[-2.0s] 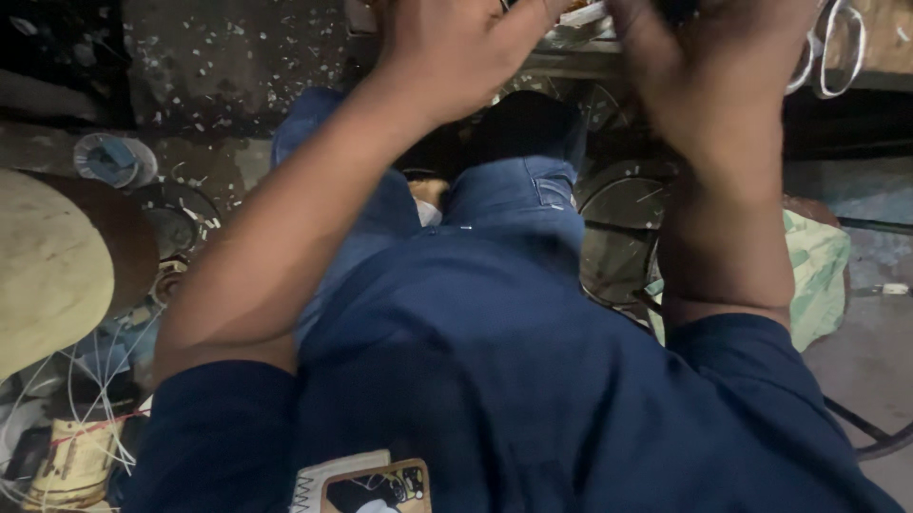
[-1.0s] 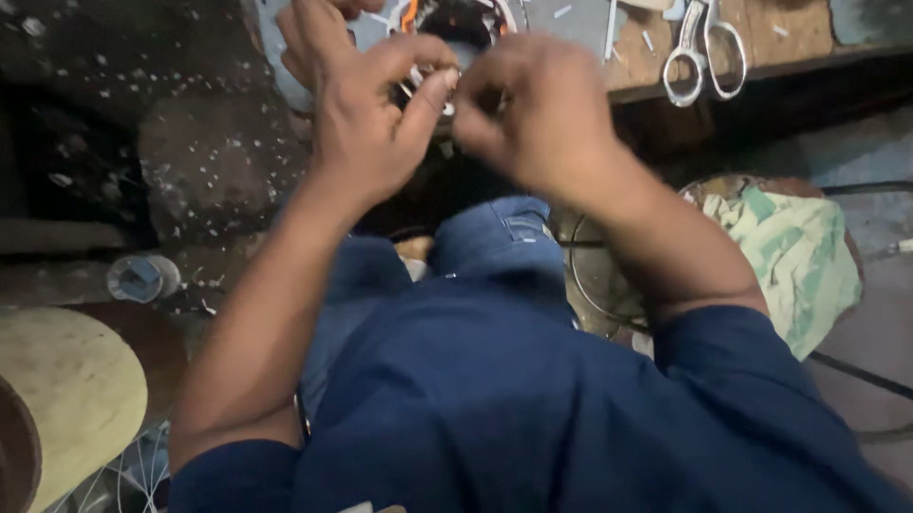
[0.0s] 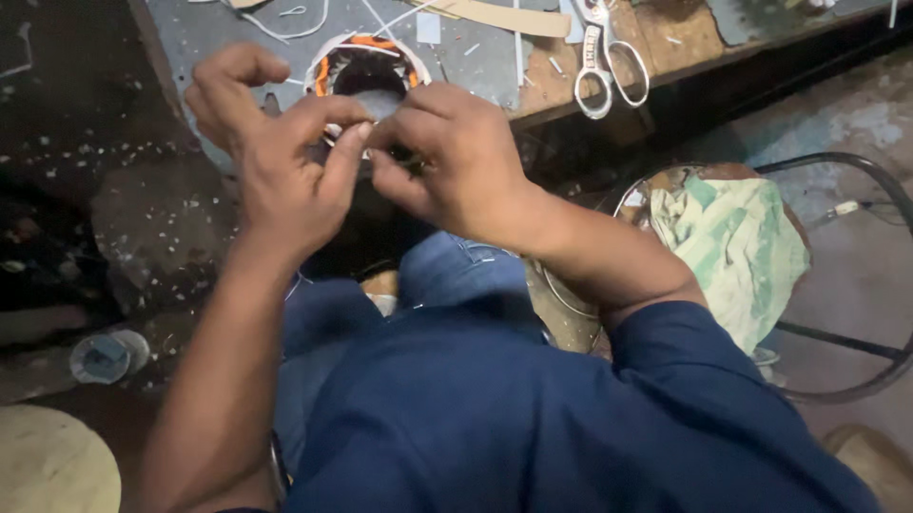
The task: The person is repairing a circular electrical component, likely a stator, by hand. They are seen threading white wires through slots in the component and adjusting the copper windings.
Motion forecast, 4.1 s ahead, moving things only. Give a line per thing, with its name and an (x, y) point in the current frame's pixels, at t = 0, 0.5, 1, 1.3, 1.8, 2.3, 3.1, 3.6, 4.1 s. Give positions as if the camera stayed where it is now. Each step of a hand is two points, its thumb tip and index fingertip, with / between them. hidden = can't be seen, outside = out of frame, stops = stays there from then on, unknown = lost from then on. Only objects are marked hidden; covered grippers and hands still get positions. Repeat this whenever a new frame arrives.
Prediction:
left hand: (367, 135)/(353, 123) (346, 144)/(337, 136) (337, 143)/(328, 129) (338, 147)/(328, 134) (332, 145)/(320, 137) (338, 142)/(327, 137) (350, 145)/(336, 135) (347, 143)/(343, 129) (337, 143)/(333, 132)
right hand: (384, 143)/(392, 126) (366, 153)/(381, 130) (362, 148)/(375, 134) (363, 146)/(369, 130) (363, 150)/(372, 132) stops

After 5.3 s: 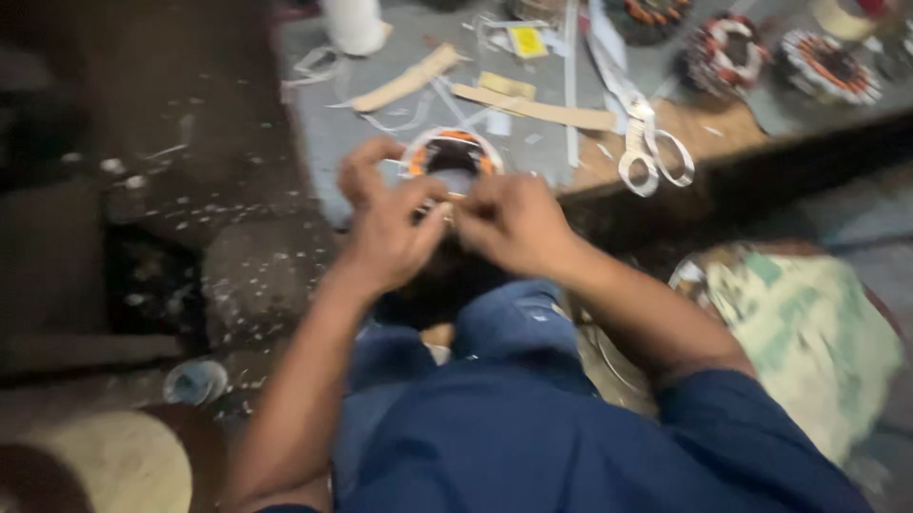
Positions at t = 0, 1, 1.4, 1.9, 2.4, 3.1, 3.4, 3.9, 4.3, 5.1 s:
left hand: (444, 213)/(439, 198) (488, 220)/(482, 204) (488, 248)/(487, 229) (463, 266)/(460, 257) (472, 279)/(469, 264) (470, 274)/(463, 267) (464, 271)/(456, 257) (477, 281)/(477, 267) (471, 276)/(466, 262) (464, 274)/(461, 267)
right hand: (460, 221)/(462, 211) (512, 217)/(514, 208) (506, 214)/(505, 208) (477, 273)/(473, 245) (484, 266)/(484, 228) (484, 270)/(474, 260) (479, 272)/(467, 264) (488, 265)/(494, 243) (480, 270)/(477, 250) (487, 269)/(469, 244)

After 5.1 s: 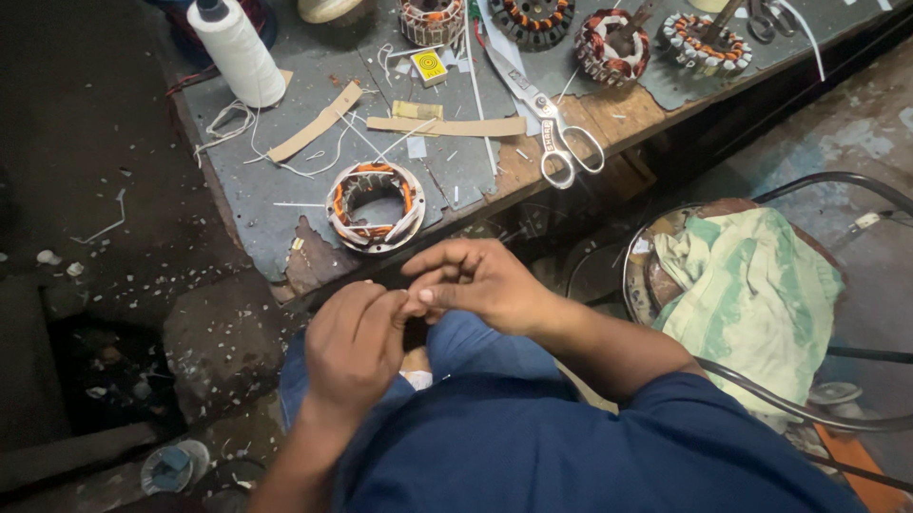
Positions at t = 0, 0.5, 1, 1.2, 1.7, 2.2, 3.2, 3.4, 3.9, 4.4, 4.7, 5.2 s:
left hand: (406, 302)/(400, 296) (407, 305)/(405, 298) (399, 307)/(398, 299) (411, 319)/(409, 304) (373, 280)/(362, 269) (353, 278)/(344, 265) (369, 234)/(358, 221) (366, 235)/(354, 219) (375, 250)/(364, 230) (376, 241)/(370, 234) (364, 232)/(358, 227) (361, 235)/(348, 213)
right hand: (431, 293)/(409, 270) (427, 302)/(403, 271) (421, 308)/(397, 286) (425, 315)/(404, 287) (389, 98)/(393, 99) (365, 55)/(345, 40) (391, 225)/(393, 210) (382, 222)/(374, 212) (400, 232)/(396, 220) (392, 244)/(393, 227) (390, 240)/(392, 224) (396, 228)/(397, 218)

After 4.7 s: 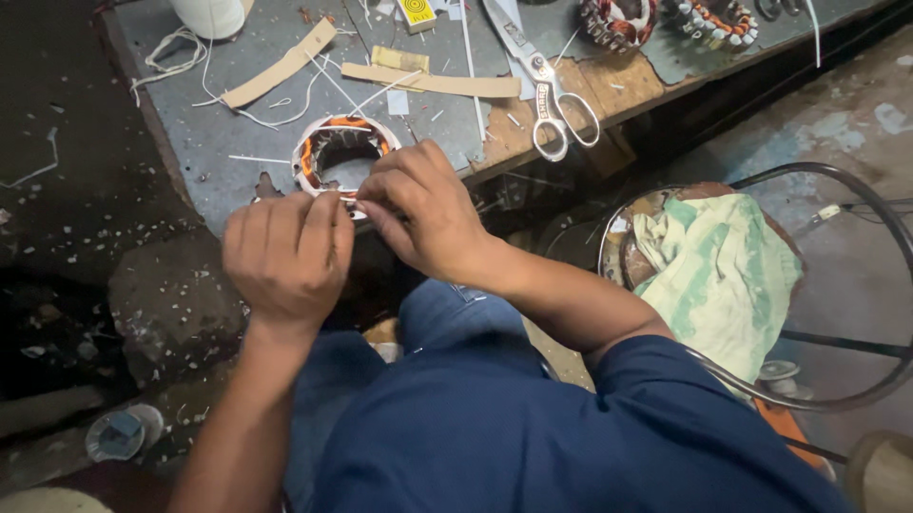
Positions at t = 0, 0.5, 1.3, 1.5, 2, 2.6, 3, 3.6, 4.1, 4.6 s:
left hand: (336, 197)/(329, 191) (332, 200)/(317, 175) (321, 199)/(322, 190) (319, 202)/(331, 197) (346, 204)/(335, 192) (327, 195)/(347, 190) (345, 216)/(348, 199) (348, 223)/(343, 196) (249, 215)/(219, 183) (256, 187)/(242, 168)
right hand: (366, 208)/(368, 190) (372, 194)/(374, 183) (423, 189)/(371, 188) (406, 185)/(373, 185) (401, 186)/(371, 185) (411, 191)/(380, 188) (377, 202)/(375, 189) (381, 210)/(386, 192) (368, 229)/(370, 171) (365, 228)/(360, 193)

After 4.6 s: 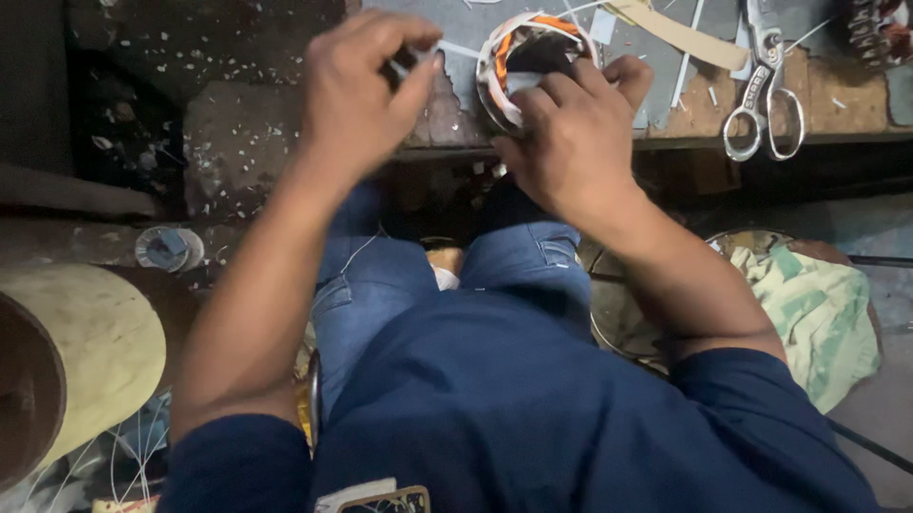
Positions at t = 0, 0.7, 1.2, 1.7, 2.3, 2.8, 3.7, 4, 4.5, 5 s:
left hand: (430, 62)/(428, 35) (450, 216)/(449, 210) (480, 282)/(480, 273) (468, 334)/(467, 336) (427, 79)/(423, 64) (473, 32)/outside (531, 3)/outside (550, 5)/(550, 9) outside outside
right hand: (508, 150)/(524, 111) (575, 112)/(559, 100) (486, 210)/(485, 202) (513, 180)/(517, 177) (614, 164)/(638, 101) (490, 29)/outside (511, 26)/outside (514, 28)/outside (504, 27)/(515, 5) (518, 17)/outside

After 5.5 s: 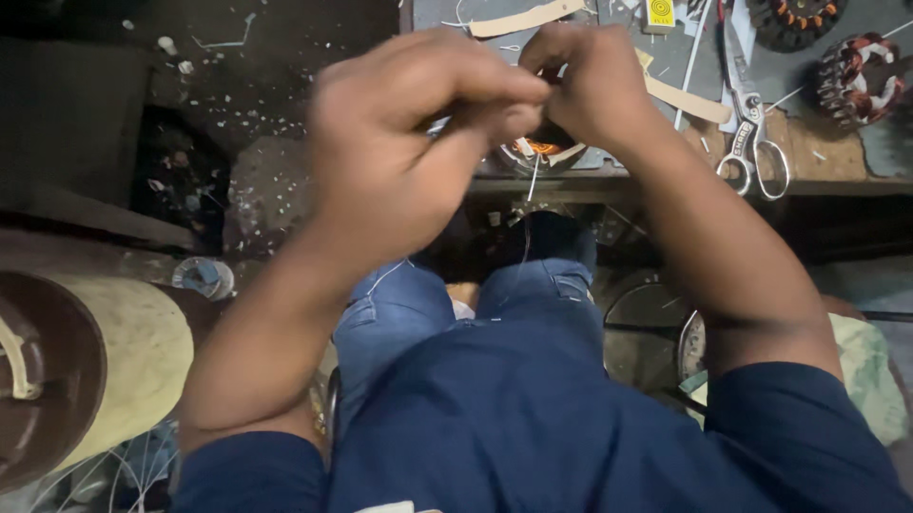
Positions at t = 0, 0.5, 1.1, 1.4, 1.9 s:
left hand: (510, 108)/(509, 91) (424, 162)/(411, 135) (432, 163)/(425, 143) (438, 170)/(429, 159) (446, 184)/(443, 159)
right hand: (524, 91)/(532, 65) (514, 154)/(513, 148) (441, 158)/(433, 144) (445, 164)/(445, 150) (458, 171)/(457, 152)

